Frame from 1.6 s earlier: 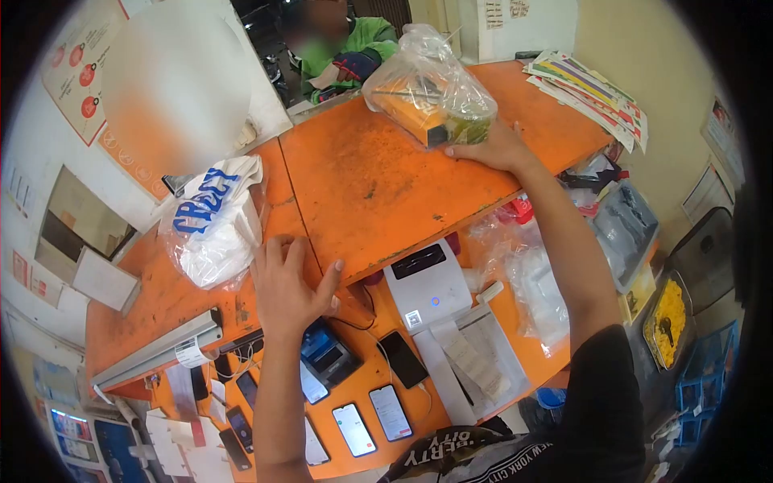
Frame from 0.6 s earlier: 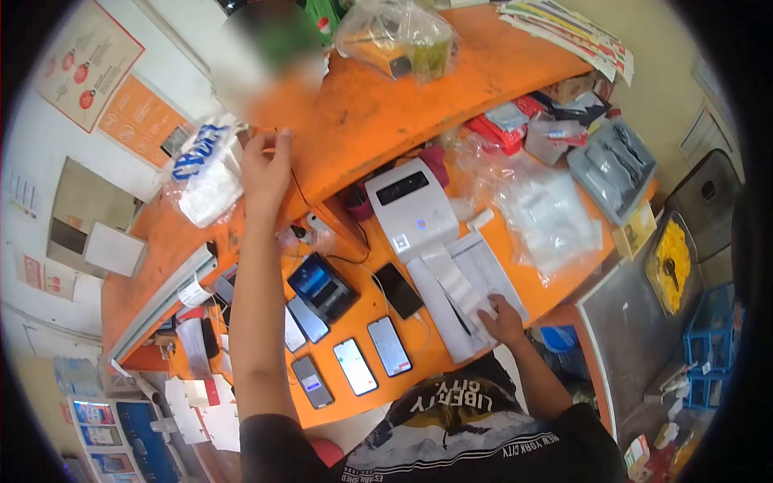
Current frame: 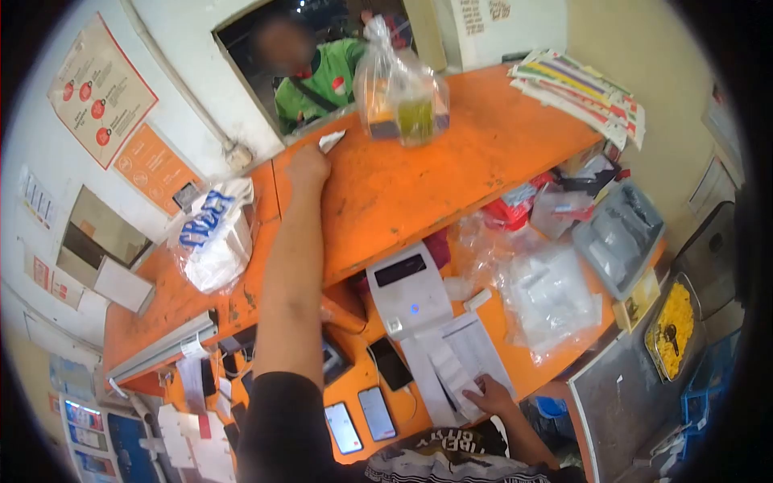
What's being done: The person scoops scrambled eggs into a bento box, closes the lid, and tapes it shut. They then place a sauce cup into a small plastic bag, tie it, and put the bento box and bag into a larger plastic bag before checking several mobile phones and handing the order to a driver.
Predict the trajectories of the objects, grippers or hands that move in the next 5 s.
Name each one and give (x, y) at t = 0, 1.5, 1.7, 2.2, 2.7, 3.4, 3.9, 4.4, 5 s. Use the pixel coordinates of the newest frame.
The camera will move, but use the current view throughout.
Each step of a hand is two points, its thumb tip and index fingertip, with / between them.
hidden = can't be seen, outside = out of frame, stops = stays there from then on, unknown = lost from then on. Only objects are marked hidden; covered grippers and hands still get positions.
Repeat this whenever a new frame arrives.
long strip of white order labels: (454, 377) (445, 374) (450, 374) (449, 380) (455, 387) (452, 384) (455, 383) (449, 391) (442, 403)
left hand: (321, 154)/(316, 152) (315, 450)/(295, 441) (316, 450)/(295, 441) (414, 407)/(408, 393) (439, 370)/(446, 366) (444, 387)/(450, 381) (452, 392)/(458, 392) (419, 354)/(414, 359) (412, 353)/(407, 352)
right hand: (464, 395)/(478, 385) (454, 385)/(477, 375) (456, 385)/(480, 372) (469, 401)/(474, 402) (482, 418)/(487, 409) (455, 370)/(456, 359) (448, 352)/(450, 352) (436, 351)/(435, 357) (436, 373)/(435, 380)

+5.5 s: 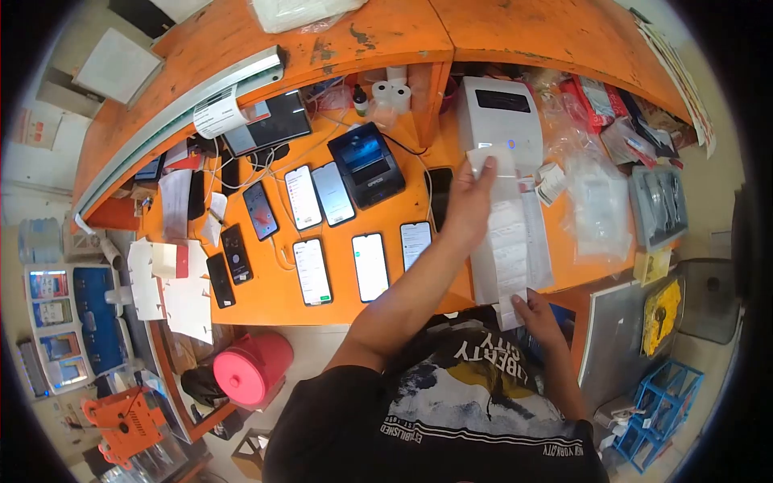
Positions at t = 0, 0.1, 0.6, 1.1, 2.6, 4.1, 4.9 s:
long strip of white order labels: (507, 235) (531, 246) (579, 338) (597, 392) stops
printed receipt with QR code: hidden hidden hidden (627, 425) (627, 425) (609, 476) (606, 450)
left hand: (495, 161)/(504, 157) (539, 178)/(547, 172) (618, 323)/(622, 319) (613, 386)/(614, 380) (612, 395)/(622, 389) (609, 467)/(609, 464) (614, 431)/(588, 444)
right hand: (514, 298)/(507, 296) (518, 305)/(511, 305) (531, 352)/(532, 346) (612, 419)/(609, 433) (566, 458)/(561, 457) outside (598, 456)/(603, 452)

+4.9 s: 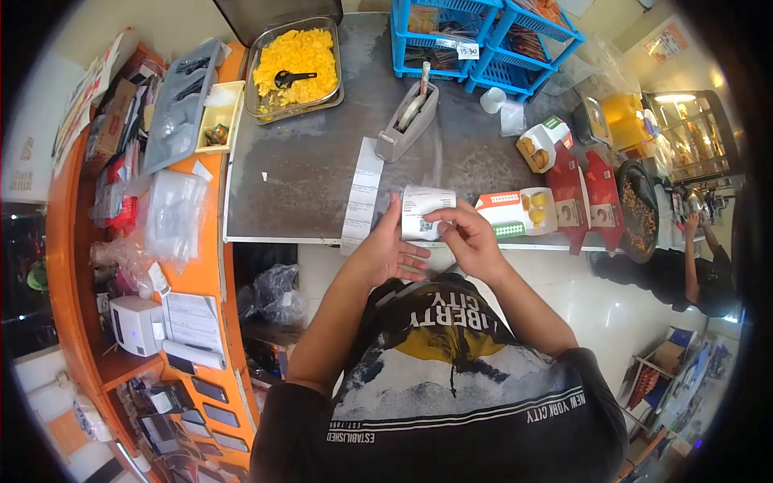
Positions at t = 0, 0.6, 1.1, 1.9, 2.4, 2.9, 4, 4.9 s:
printed receipt with QR code: (428, 214) (416, 199) (392, 209) (410, 209) (408, 203) (403, 187) (394, 171) (394, 171)
gray tape dispenser: (408, 121) (408, 121) (408, 121) (408, 121) (414, 109) (412, 105) (386, 102) (386, 102)
white, orange and green box with yellow snacks: (517, 213) (517, 213) (517, 213) (517, 213) (517, 213) (517, 213) (517, 213) (491, 175)
left hand: (390, 195)/(428, 234) (390, 142)/(409, 137) (338, 122)/(341, 107) (423, 228)/(411, 196) (416, 237)/(409, 204) (404, 199)/(401, 167) (369, 236)/(365, 228) (443, 235)/(438, 238)
right hand: (442, 228)/(429, 222) (444, 260)/(440, 247) (435, 262)/(432, 273) (427, 245)/(452, 243) (387, 128)/(427, 123) (393, 122)/(427, 116) (456, 205)/(460, 195) (480, 196)/(486, 196)

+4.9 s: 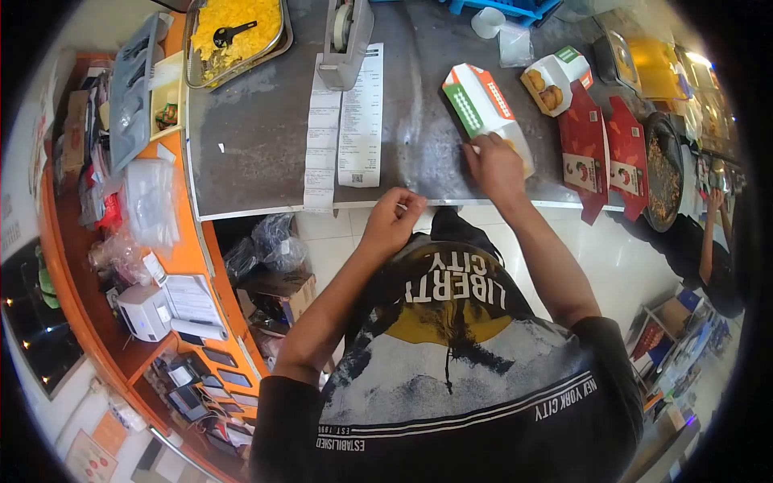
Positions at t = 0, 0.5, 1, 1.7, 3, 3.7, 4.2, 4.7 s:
left hand: (421, 202)/(416, 203) (275, 142)/(257, 143) stops
right hand: (470, 148)/(478, 146) (436, 10)/(435, 7) outside (626, 109)/(620, 109) unknown

